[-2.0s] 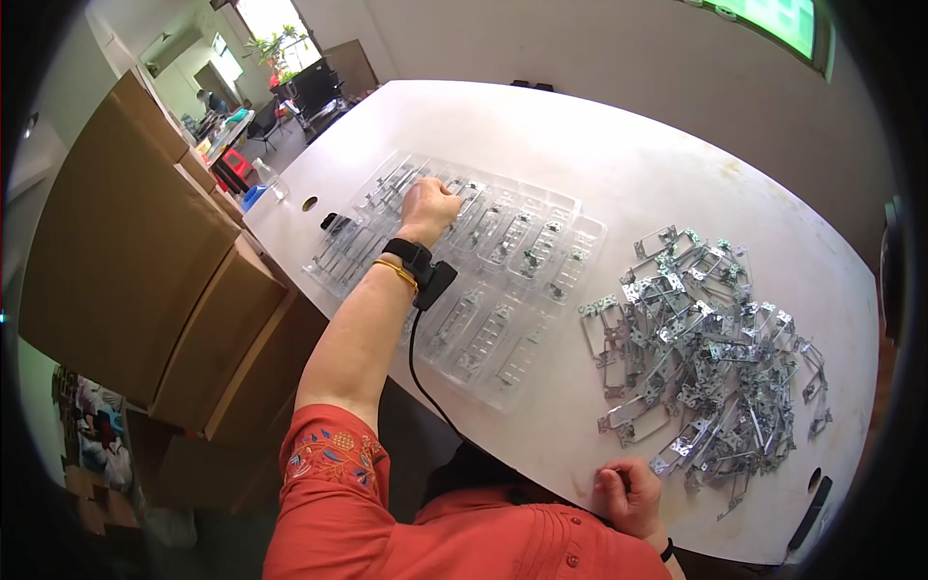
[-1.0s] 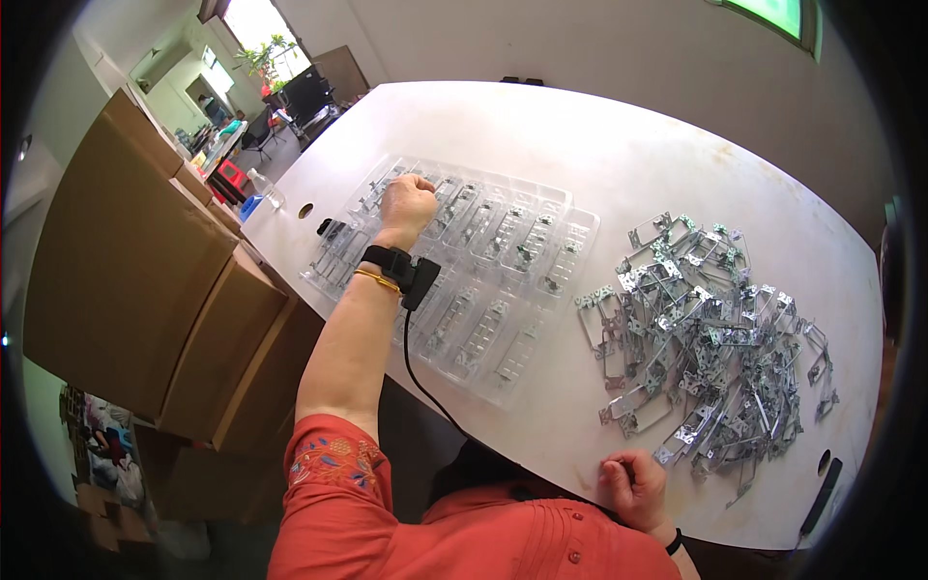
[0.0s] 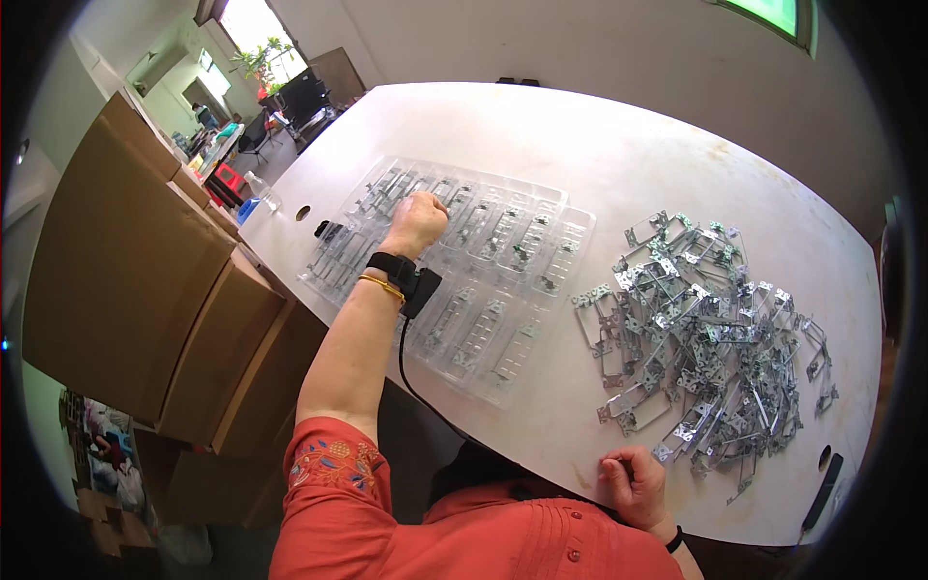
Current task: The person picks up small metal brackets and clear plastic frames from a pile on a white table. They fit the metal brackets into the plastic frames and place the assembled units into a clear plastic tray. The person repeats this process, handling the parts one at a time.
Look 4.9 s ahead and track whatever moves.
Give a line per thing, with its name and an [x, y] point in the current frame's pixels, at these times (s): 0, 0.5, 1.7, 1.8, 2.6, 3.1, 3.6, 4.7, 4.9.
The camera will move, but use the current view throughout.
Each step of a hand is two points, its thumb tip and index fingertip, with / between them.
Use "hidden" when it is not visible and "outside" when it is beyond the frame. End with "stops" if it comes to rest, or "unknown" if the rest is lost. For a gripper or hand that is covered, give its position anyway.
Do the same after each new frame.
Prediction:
rectangular metal bracket: hidden hidden hidden hidden hidden [631, 302] [631, 302] [641, 282] [633, 291]
rectangular metal bracket: [434, 194] [437, 194] [399, 212] [399, 212] hidden hidden hidden hidden hidden
left hand: [433, 215]/[443, 217] [437, 218]/[448, 216] [587, 473]/[600, 452] [587, 476]/[600, 458] [582, 438]/[582, 433] [605, 418]/[607, 388] [638, 391]/[638, 356] [657, 331]/[649, 309] [649, 341]/[646, 316]
right hand: [606, 462]/[612, 462] [606, 462]/[612, 461] [610, 476]/[616, 473] [611, 477]/[617, 474] [607, 484]/[617, 481] [623, 494]/[634, 489] [631, 499]/[644, 494] stops

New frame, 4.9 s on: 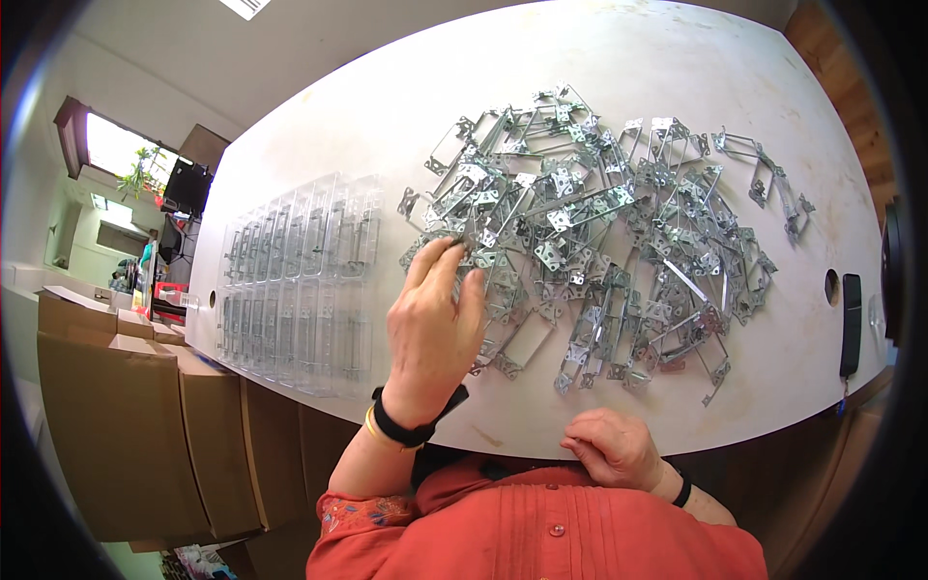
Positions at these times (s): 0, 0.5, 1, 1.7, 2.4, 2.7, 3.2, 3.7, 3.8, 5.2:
rectangular metal bracket: [434, 228] [417, 334] [437, 370] [447, 369] [483, 405] [476, 421] [438, 417] [423, 407] [424, 406] [446, 392]
small thin metal pin tool: hidden [571, 435] [574, 427] [583, 417] hidden hidden hidden hidden hidden hidden
left hand: [472, 273]/[458, 246] [439, 385]/[438, 366] [447, 414]/[438, 409] [477, 429]/[456, 387] [501, 452]/[504, 425] [503, 451]/[492, 430] [461, 425]/[437, 388] [446, 420]/[413, 384] [447, 422]/[411, 387] [446, 414]/[423, 386]
right hand: [563, 445]/[573, 434] [568, 441]/[574, 432] [575, 432]/[579, 425] [584, 420]/[589, 415] [591, 413]/[595, 411] [583, 414]/[587, 414] [569, 417]/[571, 414] [566, 411]/[571, 408] [565, 410]/[570, 408] [562, 414]/[563, 413]

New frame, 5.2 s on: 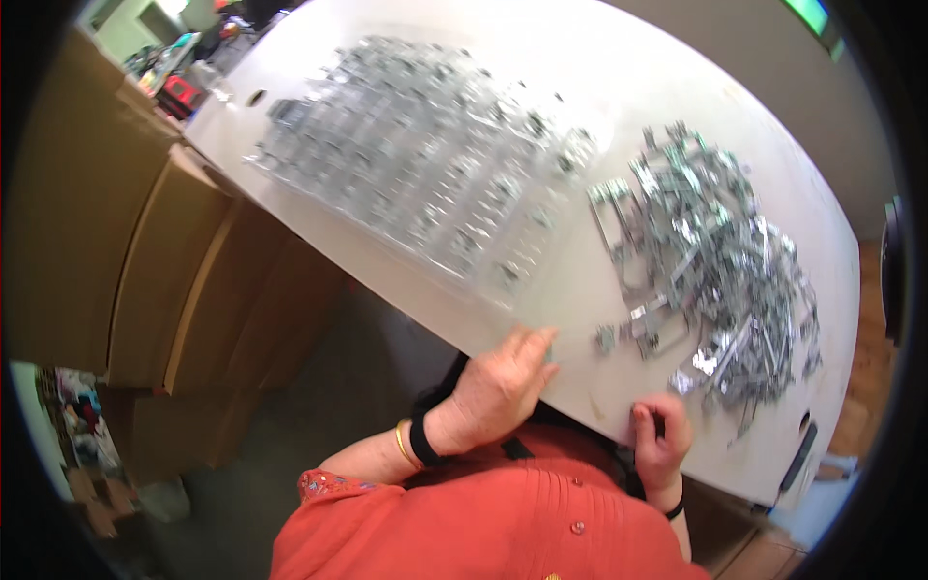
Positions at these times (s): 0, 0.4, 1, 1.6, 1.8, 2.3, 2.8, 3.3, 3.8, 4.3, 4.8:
rectangular metal bracket: [574, 345] [582, 371] [594, 381] stops
small thin metal pin tool: hidden [639, 407] [644, 384] [639, 378] stops
left hand: [548, 367]/[554, 328] [552, 385]/[567, 350] [559, 392]/[580, 359] [561, 395]/[585, 361] [561, 395]/[585, 361] [563, 394]/[585, 361] [562, 394]/[584, 362] [569, 397]/[588, 361] [575, 398]/[589, 362] stops
right hand: [637, 410]/[643, 409] [640, 410]/[643, 403] [641, 388]/[647, 374] [637, 379]/[644, 373] [635, 380]/[644, 375] [634, 379]/[644, 376] [633, 379]/[642, 373] [639, 380]/[643, 378] stops

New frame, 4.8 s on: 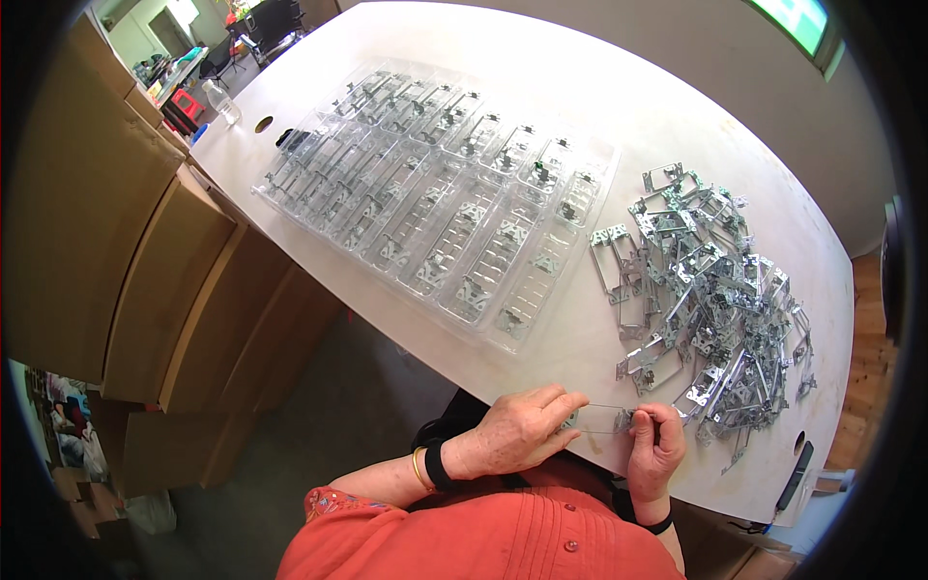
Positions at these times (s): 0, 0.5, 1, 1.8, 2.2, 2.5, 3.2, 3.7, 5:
rectangular metal bracket: [597, 419] [598, 420] [591, 415] [591, 414] [578, 411] [570, 404] [568, 393] stops
small thin metal pin tool: [637, 409] [636, 410] [642, 423] [634, 425] [623, 421] [623, 416] [624, 409] stops
left hand: [575, 433]/[588, 400] [574, 432]/[586, 398] [560, 428]/[577, 397] [561, 427]/[579, 395] [544, 423]/[562, 393] [539, 416]/[557, 388] [537, 404]/[550, 378] stops
right hand: [637, 414]/[640, 414] [641, 414]/[641, 410] [639, 425]/[644, 420] [625, 426]/[635, 421] [615, 425]/[626, 423] [617, 422]/[626, 419] [614, 414]/[625, 412] stops

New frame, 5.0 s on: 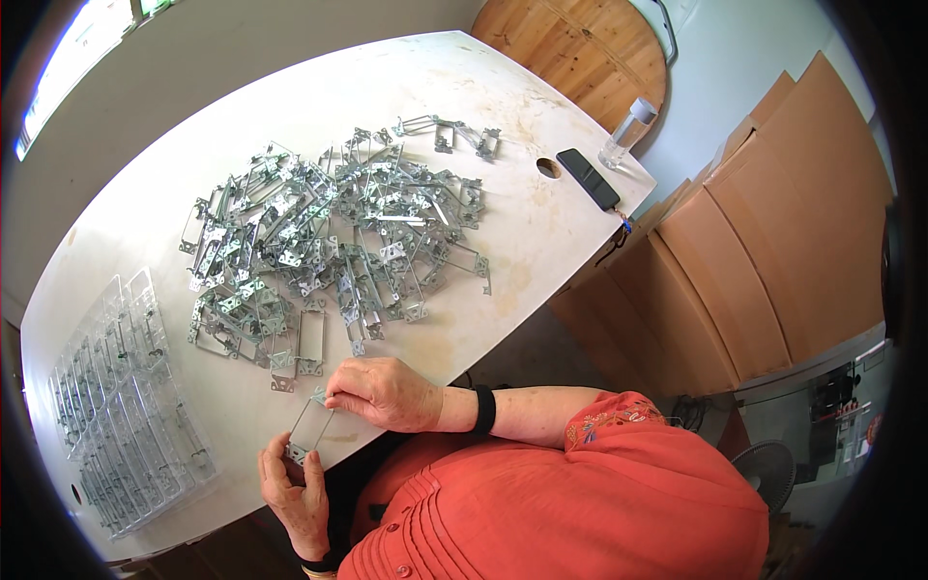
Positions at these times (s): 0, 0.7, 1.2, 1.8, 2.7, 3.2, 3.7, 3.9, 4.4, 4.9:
rectangular metal bracket: [310, 426] [310, 426] [311, 426] [311, 427] [315, 428] [314, 432] [302, 445] [301, 445] [308, 446] [312, 440]
small thin metal pin tool: [332, 394] [333, 394] [332, 394] [334, 394] [333, 393] [334, 407] [328, 435] [327, 438] [331, 437] [338, 430]
left hand: [308, 455]/[286, 436] [308, 455]/[286, 436] [310, 457]/[286, 436] [308, 456]/[286, 437] [308, 457]/[286, 430] [295, 451]/[283, 431] [277, 446]/[261, 429] [276, 444]/[257, 425] [281, 438]/[265, 419] [295, 436]/[270, 419]
right hand: [333, 404]/[338, 394] [332, 403]/[336, 393] [332, 404]/[336, 394] [332, 405]/[340, 394] [332, 404]/[337, 393] [333, 418]/[339, 405] [332, 448]/[334, 432] [332, 452]/[334, 436] [336, 447]/[334, 436] [339, 443]/[340, 431]

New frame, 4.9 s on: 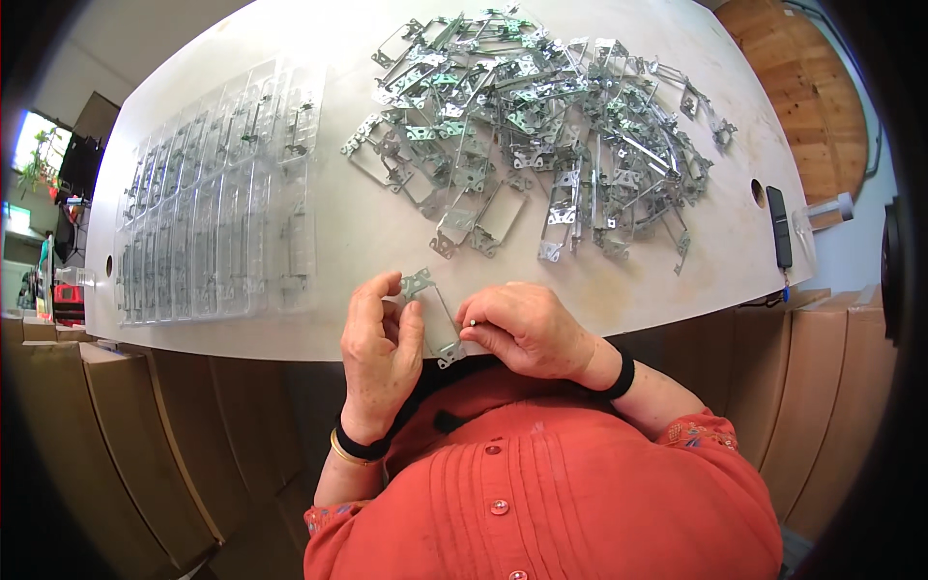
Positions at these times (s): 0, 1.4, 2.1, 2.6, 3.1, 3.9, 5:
rectangular metal bracket: [432, 318] [420, 317] [437, 314] [453, 324] [459, 327] [443, 332] [441, 334]
small thin metal pin tool: [471, 323] [452, 325] [500, 282] [493, 287] [487, 287] [474, 290] [468, 291]
left hand: [413, 305]/[397, 274] [425, 341]/[407, 289] [429, 334]/[425, 285] [453, 343]/[447, 296] [457, 345]/[454, 302] [441, 349]/[443, 307] [440, 350]/[438, 305]
right hand: [463, 337]/[474, 326] [449, 343]/[464, 327] [500, 289]/[495, 275] [493, 294]/[490, 278] [485, 293]/[484, 278] [470, 298]/[473, 285] [463, 298]/[470, 286]

